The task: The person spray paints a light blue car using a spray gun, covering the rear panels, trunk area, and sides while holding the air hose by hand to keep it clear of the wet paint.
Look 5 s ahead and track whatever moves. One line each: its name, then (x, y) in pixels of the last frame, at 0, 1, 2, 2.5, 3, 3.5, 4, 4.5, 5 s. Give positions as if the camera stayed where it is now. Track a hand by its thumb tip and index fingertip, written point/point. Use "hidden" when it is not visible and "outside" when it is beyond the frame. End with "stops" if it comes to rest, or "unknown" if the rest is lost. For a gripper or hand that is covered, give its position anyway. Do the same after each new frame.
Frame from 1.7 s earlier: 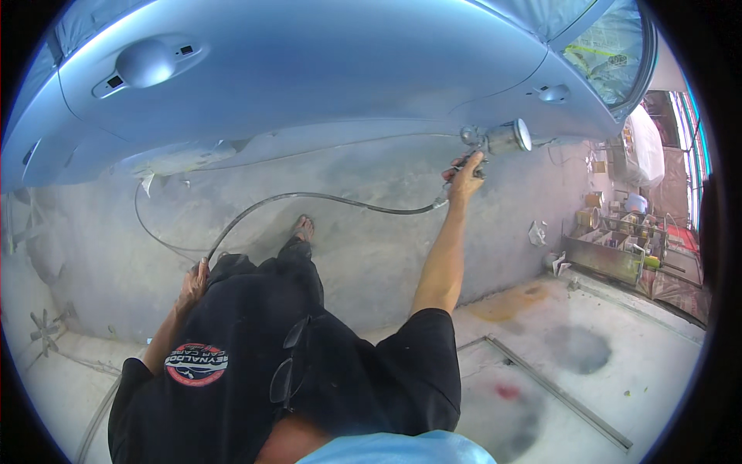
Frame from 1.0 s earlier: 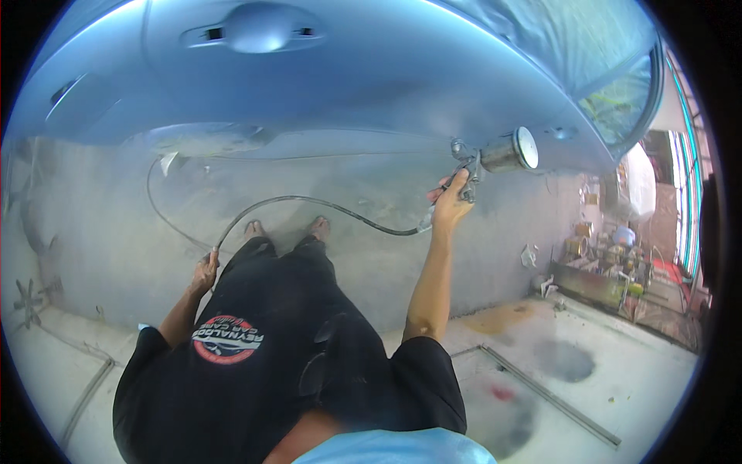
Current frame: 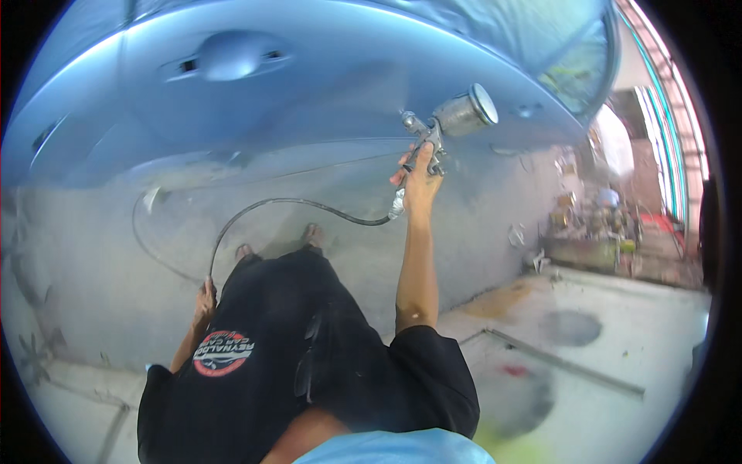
metal spray gun with paint cup: (432, 131) (494, 138) (406, 102) (545, 138) (531, 109) outside (529, 75) (579, 129) (641, 96)
black air hose: (278, 200) (307, 202) (253, 198) (358, 189) (330, 194) (223, 174) (340, 184) (397, 186) (424, 150)
left hand: (212, 283)/(214, 290) (224, 266)/(227, 278) (208, 277)/(215, 293) (249, 260)/(247, 265) (236, 266)/(236, 266) (201, 281)/(209, 294) (232, 268)/(237, 279) (283, 253)/(280, 266) (279, 228)/(285, 244)
right hand: (433, 145)/(414, 148) (487, 148)/(472, 154) (393, 116)/(381, 123) (542, 140)/(528, 145) (532, 120)/(513, 128) (202, 2)/(206, 43) (531, 83)/(511, 93) (574, 125)/(562, 129) (648, 99)/(629, 91)

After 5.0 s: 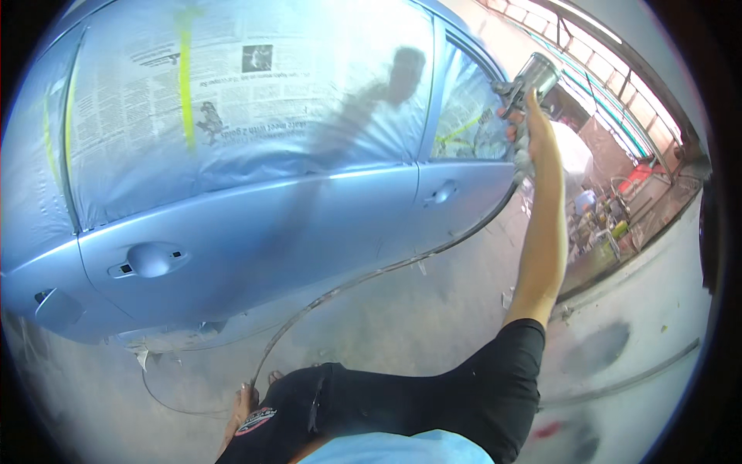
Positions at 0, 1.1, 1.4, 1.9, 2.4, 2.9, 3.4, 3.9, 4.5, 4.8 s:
metal spray gun with paint cup: (522, 90) hidden outside outside outside outside (521, 31) (557, 84) (532, 42) (545, 74)
black air hose: (354, 282) (186, 198) (193, 187) (342, 212) (296, 196) (339, 176) (427, 176) (452, 201) (405, 184) (439, 200)
left hand: (241, 384)/(253, 396) (211, 405)/(238, 413) (204, 402)/(230, 414) (211, 378)/(235, 393) (207, 390)/(232, 401) (258, 377)/(272, 384) (341, 330)/(350, 341) (354, 317)/(362, 330) (359, 336)/(369, 349) (376, 327)/(384, 341)

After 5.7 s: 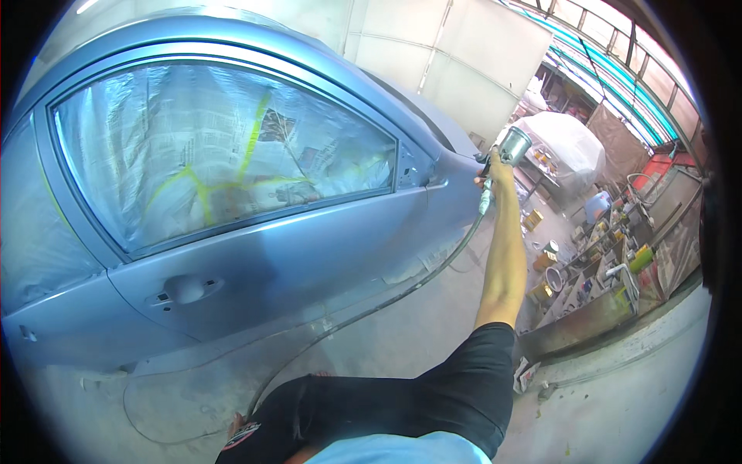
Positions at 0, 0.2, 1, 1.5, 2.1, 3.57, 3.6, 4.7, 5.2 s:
metal spray gun with paint cup: (499, 153) (463, 101) (406, 175) (471, 197) (134, 254) (396, 262) (380, 269) (383, 288) (451, 279)
black air hose: (365, 314) (336, 297) (326, 342) (338, 354) (219, 384) (306, 383) (299, 386) (300, 384) (337, 384)
left hand: (235, 407)/(251, 423) (234, 409)/(250, 425) (228, 428)/(244, 444) (246, 429)/(259, 445) (225, 463)/outside (248, 456)/outside (245, 458)/outside outside (277, 463)/outside
right hand: (493, 143)/(483, 155) (466, 90)/(454, 106) (421, 180)/(406, 189) (461, 200)/(459, 210) (130, 268)/(142, 270) (391, 276)/(393, 282) (372, 287)/(375, 291) (376, 306)/(374, 310) (439, 283)/(434, 291)

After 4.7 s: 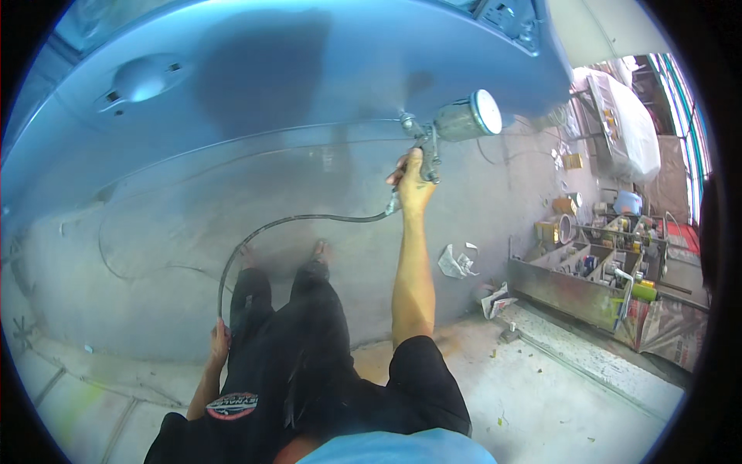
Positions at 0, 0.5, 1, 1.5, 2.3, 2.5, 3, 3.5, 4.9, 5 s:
metal spray gun with paint cup: (432, 132) (505, 164) (291, 161) (203, 190) (471, 162) (456, 171) (245, 172) (272, 168) (254, 189) (224, 193)
black air hose: (284, 220) (326, 231) (210, 257) (193, 289) (324, 239) (312, 237) (209, 272) (216, 266) (229, 266) (222, 279)
left hand: (219, 319)/(226, 337) (235, 319)/(238, 336) (201, 345)/(211, 359) (198, 359)/(208, 373) (241, 330)/(245, 346) (240, 332)/(245, 347) (210, 358)/(219, 371) (210, 363)/(218, 376) (225, 335)/(214, 338) (223, 336)/(212, 339)
right hand: (415, 150)/(408, 155) (491, 161)/(479, 167) (272, 179)/(281, 178) (201, 215)/(209, 207) (467, 168)/(453, 168) (445, 172)/(437, 175) (240, 194)/(248, 188) (276, 190)/(266, 189) (245, 204)/(255, 195) (217, 211)/(226, 199)

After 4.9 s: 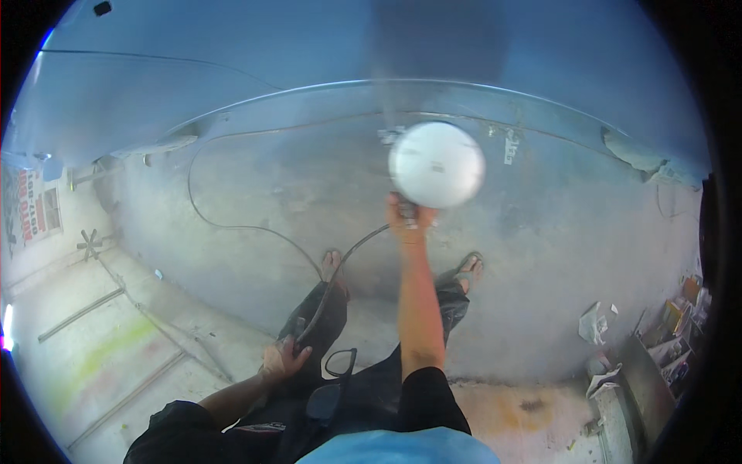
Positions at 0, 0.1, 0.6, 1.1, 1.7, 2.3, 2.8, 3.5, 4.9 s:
metal spray gun with paint cup: (413, 172) (359, 165) (508, 176) (628, 221) (469, 171) (391, 145) (584, 183) (627, 197) hidden
black air hose: (343, 260) (328, 273) (375, 238) (454, 250) (372, 246) (340, 252) (415, 235) (401, 192) (631, 195)
left hand: (310, 350)/(295, 347) (306, 349)/(291, 347) (310, 346)/(298, 339) (332, 345)/(322, 339) (318, 352)/(303, 345) (304, 352)/(290, 340) (303, 326)/(293, 321) (268, 241)/(265, 258) (492, 245)/(474, 267)
right hand: (394, 193)/(412, 181) (342, 193)/(361, 176) (506, 205)/(486, 183) (627, 228)/(610, 215) (449, 188)/(463, 176) (383, 168)/(392, 161) (579, 196)/(558, 186) (623, 204)/(608, 200) unknown

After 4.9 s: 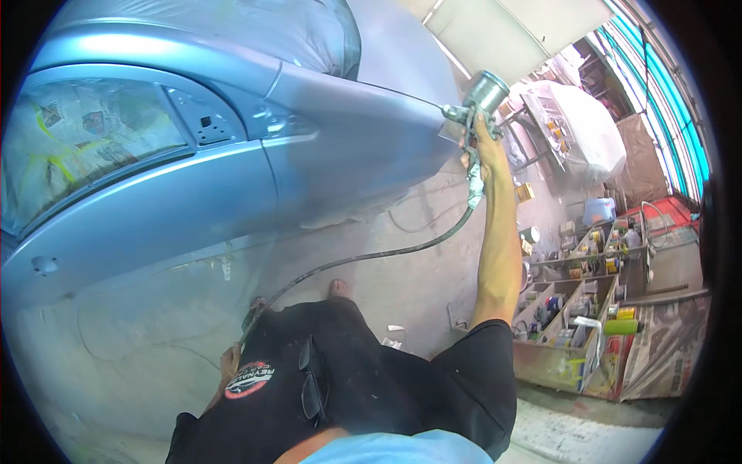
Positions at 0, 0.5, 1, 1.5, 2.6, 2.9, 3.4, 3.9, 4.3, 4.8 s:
metal spray gun with paint cup: (473, 115) (510, 145) (324, 173) (463, 181) (348, 206) (381, 216) (478, 198) (397, 227) (326, 255) (461, 228)
black air hose: (342, 262) (377, 267) (248, 276) (320, 277) (258, 310) (280, 304) (345, 280) (301, 312) (272, 337) (335, 297)
left hand: (235, 342)/(238, 357) (276, 347)/(281, 362) (252, 364)/(260, 378) (275, 364)/(280, 378) (270, 374)/(278, 386) (270, 378)/(278, 391) (297, 363)/(299, 380) (288, 385)/(294, 402) (274, 409)/(285, 424) (300, 384)/(306, 400)
right hand: (477, 113)/(466, 122) (507, 144)/(501, 151) (316, 202)/(313, 194) (456, 192)/(446, 202) (349, 233)/(354, 226) (376, 233)/(373, 235) (472, 204)/(464, 211) (390, 248)/(397, 243) (331, 280)/(336, 273) (451, 232)/(445, 236)

